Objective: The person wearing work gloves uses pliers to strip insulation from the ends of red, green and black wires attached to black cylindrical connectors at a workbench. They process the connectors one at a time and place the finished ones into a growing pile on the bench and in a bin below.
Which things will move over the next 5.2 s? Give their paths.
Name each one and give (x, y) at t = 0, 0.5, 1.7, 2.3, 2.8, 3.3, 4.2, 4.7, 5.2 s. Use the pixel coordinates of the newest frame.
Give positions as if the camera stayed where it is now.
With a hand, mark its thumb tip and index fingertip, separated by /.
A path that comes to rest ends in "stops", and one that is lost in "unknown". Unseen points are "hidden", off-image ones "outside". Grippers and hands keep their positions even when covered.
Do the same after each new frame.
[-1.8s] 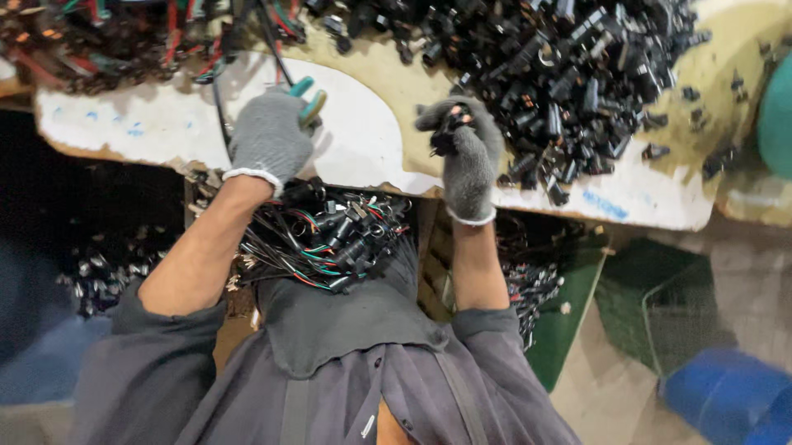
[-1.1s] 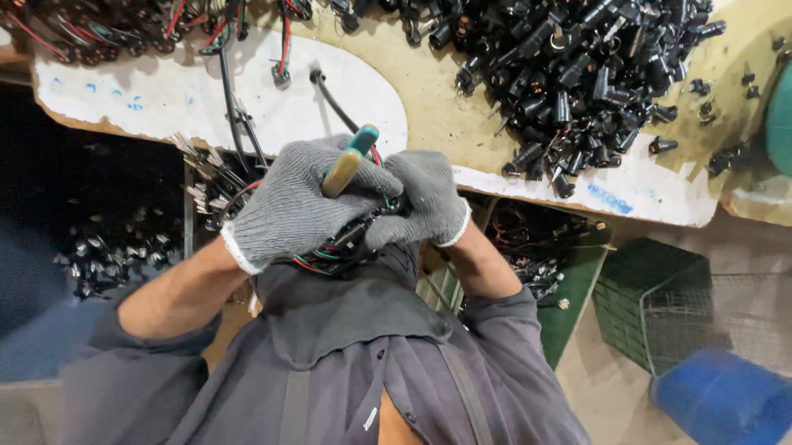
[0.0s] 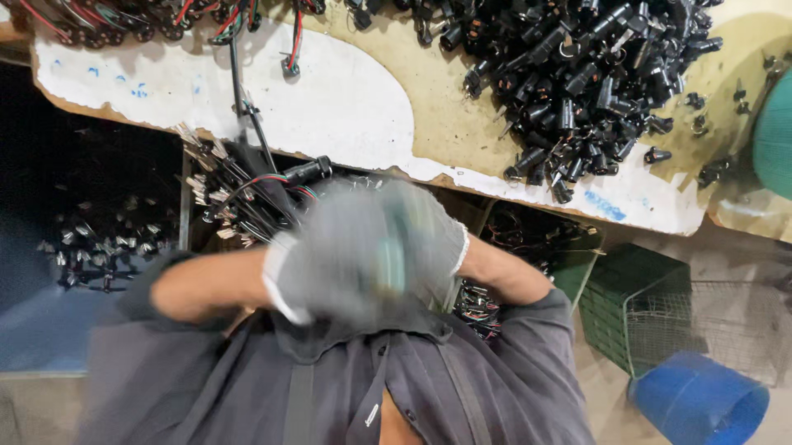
teal and yellow handled pliers: (389, 250) (315, 83) (318, 115) (281, 122) (351, 111) (342, 21) (356, 89) (340, 74) (344, 137)
black cylindrical connector: hidden hidden (384, 168) (417, 190) hidden hidden hidden hidden hidden
black cable with colored wires: hidden (291, 16) (364, 148) (380, 113) hidden hidden hidden hidden hidden
black cylindrical connector: hidden hidden hidden hidden hidden hidden (429, 168) (420, 182) (404, 198)
black cable with colored wires: hidden hidden hidden hidden hidden hidden (320, 29) (337, 25) (394, 95)
left hand: (382, 295)/(413, 240) (334, 101)/(326, 93) (372, 160)/(382, 128) (364, 146)/(368, 112) (376, 103)/(361, 117) (375, 22)/(353, 7) (350, 93)/(370, 79) (394, 108)/(404, 72) (400, 189)/(398, 155)

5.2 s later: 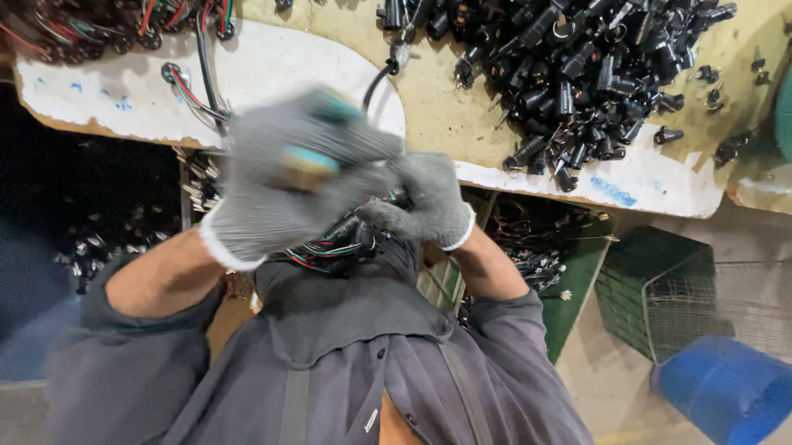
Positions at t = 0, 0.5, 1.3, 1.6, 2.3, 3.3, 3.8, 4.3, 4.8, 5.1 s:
teal and yellow handled pliers: (317, 138) (416, 302) (285, 57) (318, 98) (280, 65) (357, 246) (195, 26) outside outside outside
black cable with colored wires: (374, 89) (343, 141) hidden hidden hidden hidden hidden hidden hidden hidden
black cable with colored wires: hidden hidden hidden (351, 40) (341, 21) (278, 131) hidden hidden hidden hidden
black cylindrical connector: hidden hidden hidden hidden hidden hidden hidden (436, 16) (443, 120) (431, 120)
left hand: (381, 190)/(376, 153) (419, 283)/(428, 252) (295, 54)/(283, 61) (336, 113)/(317, 112) (319, 100)/(322, 73) (364, 236)/(345, 215) (182, 26)/(153, 16) unknown
right hand: (361, 217)/(371, 179) (374, 207)/(363, 176) (357, 258)/(350, 239) (364, 14)/outside (426, 120)/(413, 108) (347, 248)/(340, 207) outside (406, 2)/outside (422, 98)/(425, 101) (436, 121)/(432, 120)

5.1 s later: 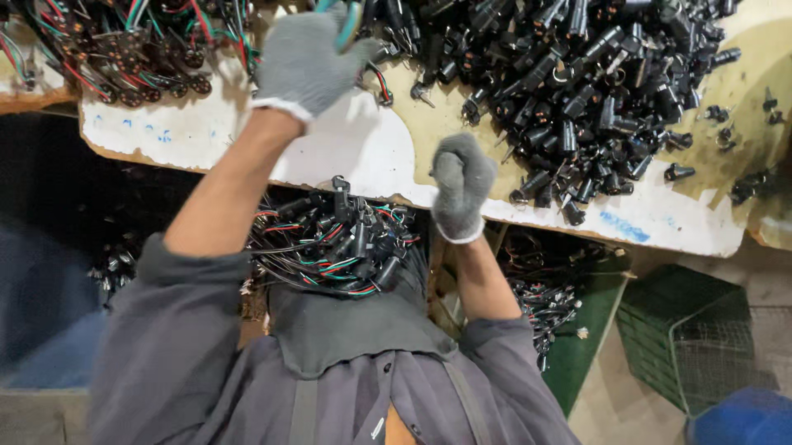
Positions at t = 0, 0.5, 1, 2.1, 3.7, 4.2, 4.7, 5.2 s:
teal and yellow handled pliers: (340, 20) (308, 89) (296, 117) (374, 124) (311, 114) (332, 118) (343, 170) (304, 291)
black cylindrical connector: (438, 155) (423, 155) (459, 179) (429, 213) hidden hidden hidden hidden
black cylindrical connector: hidden hidden hidden hidden hidden (443, 99) (393, 217) hidden
black cable with colored wires: hidden hidden hidden hidden hidden (377, 88) (395, 144) (322, 173)
left hand: (373, 38)/(336, 15) (341, 101)/(323, 93) (319, 116)/(313, 119) (405, 147)/(405, 122) (341, 141)/(328, 131) (355, 151)/(345, 118) (381, 202)/(390, 177) (367, 348)/(377, 329)
right hand: (443, 156)/(440, 155) (401, 147)/(419, 139) (435, 169)/(452, 162) (403, 206)/(427, 197) (415, 28)/(440, 33) (449, 104)/(437, 80) (363, 247)/(371, 175) (360, 270)/(367, 245)

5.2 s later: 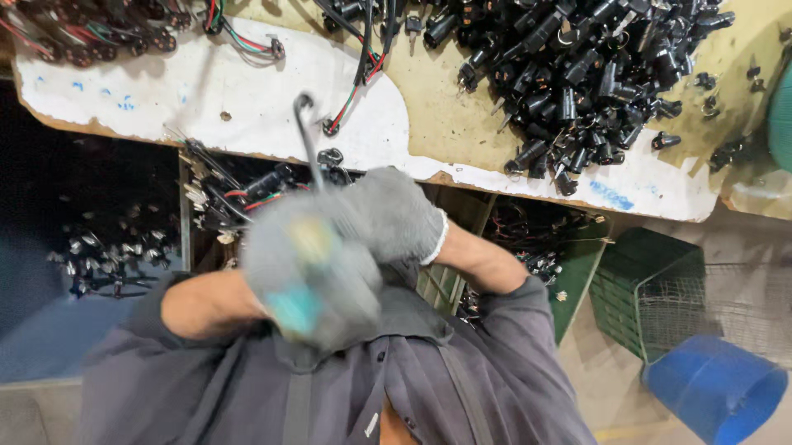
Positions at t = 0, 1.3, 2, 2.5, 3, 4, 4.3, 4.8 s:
teal and yellow handled pliers: (301, 272) (279, 100) (295, 200) (347, 176) (315, 253) (334, 99) (316, 94) (344, 136)
black cylindrical connector: hidden (384, 175) (387, 194) (390, 208) hidden hidden hidden hidden
black cable with colored wires: hidden (377, 92) (364, 126) (397, 124) (358, 139) hidden hidden hidden
black cylindrical connector: hidden hidden hidden hidden hidden hidden (464, 82) (397, 183)
black cable with colored wires: hidden hidden hidden hidden hidden (364, 19) (359, 15) (402, 99)
left hand: (370, 328)/(381, 308) (330, 152)/(338, 124) (344, 217)/(342, 237) (369, 206)/(362, 190) (385, 311)/(384, 291) (333, 101)/(320, 95) (337, 108)/(326, 102) (382, 166)/(388, 131)
right hand: (351, 245)/(358, 219) (351, 179)/(370, 158) (362, 237)/(365, 210) (360, 234)/(350, 195) (351, 250)/(335, 188) (444, 31)/(450, 15) (457, 52)/(476, 43) (363, 211)/(382, 159)

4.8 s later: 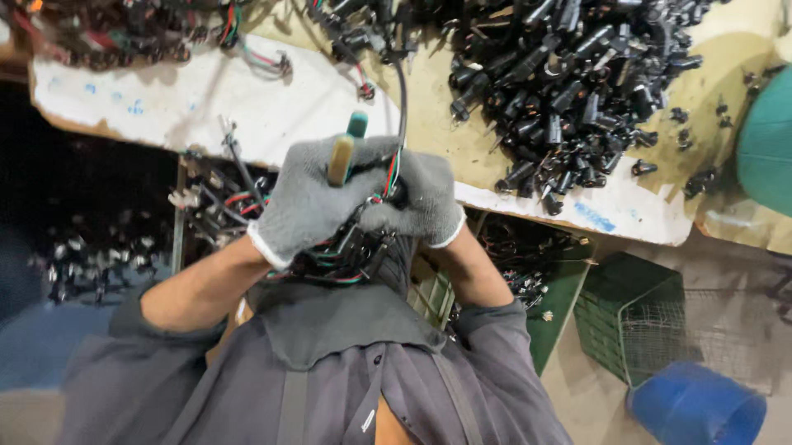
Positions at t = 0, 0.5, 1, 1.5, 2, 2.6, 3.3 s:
teal and yellow handled pliers: (346, 148) (323, 239) (392, 302) (323, 88) (328, 79) (330, 149) (315, 150)
black cable with colored wires: (402, 117) (365, 141) (290, 190) hidden hidden hidden hidden
black cylindrical connector: hidden hidden hidden hidden (486, 85) (375, 191) (367, 188)
black cable with colored wires: hidden hidden hidden (301, 10) (303, 5) (336, 82) (324, 90)
left hand: (381, 178)/(388, 146) (396, 304)/(397, 267) (441, 335)/(433, 302) (351, 111)/(334, 102) (352, 109)/(325, 88) (358, 177)/(361, 147) (345, 185)/(349, 167)
right hand: (360, 221)/(380, 173) (357, 238)/(358, 210) (347, 284)/(345, 249) (456, 66)/(455, 52) (508, 79)/(483, 65) (351, 217)/(373, 170) (346, 222)/(358, 166)

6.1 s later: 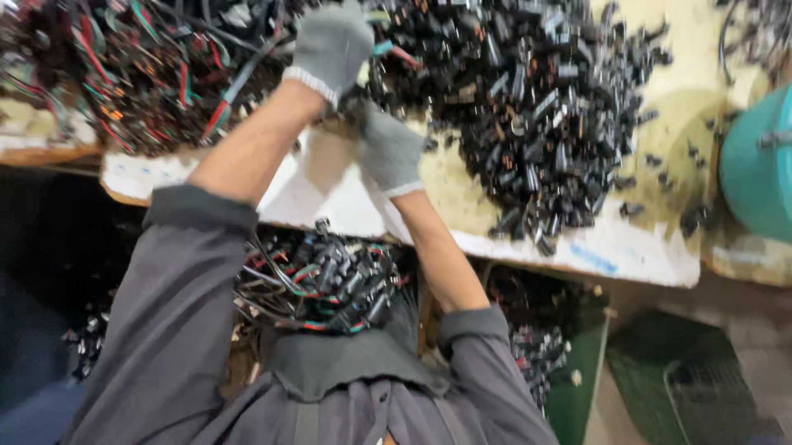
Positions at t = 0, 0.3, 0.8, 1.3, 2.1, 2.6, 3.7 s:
teal and yellow handled pliers: hidden (343, 140) (337, 182) (324, 182) (344, 216) (372, 343) (347, 188)
black cylindrical connector: hidden (400, 121) (412, 191) (398, 222) (384, 246) hidden hidden
black cable with colored wires: hidden (341, 92) (344, 121) (348, 130) (383, 194) (313, 234) hidden
right hand: (348, 113)/(356, 102) (393, 123)/(408, 112) (388, 194)/(408, 173) (375, 225)/(393, 213) (354, 267)/(362, 222) (352, 294)/(344, 270) (389, 146)/(406, 132)

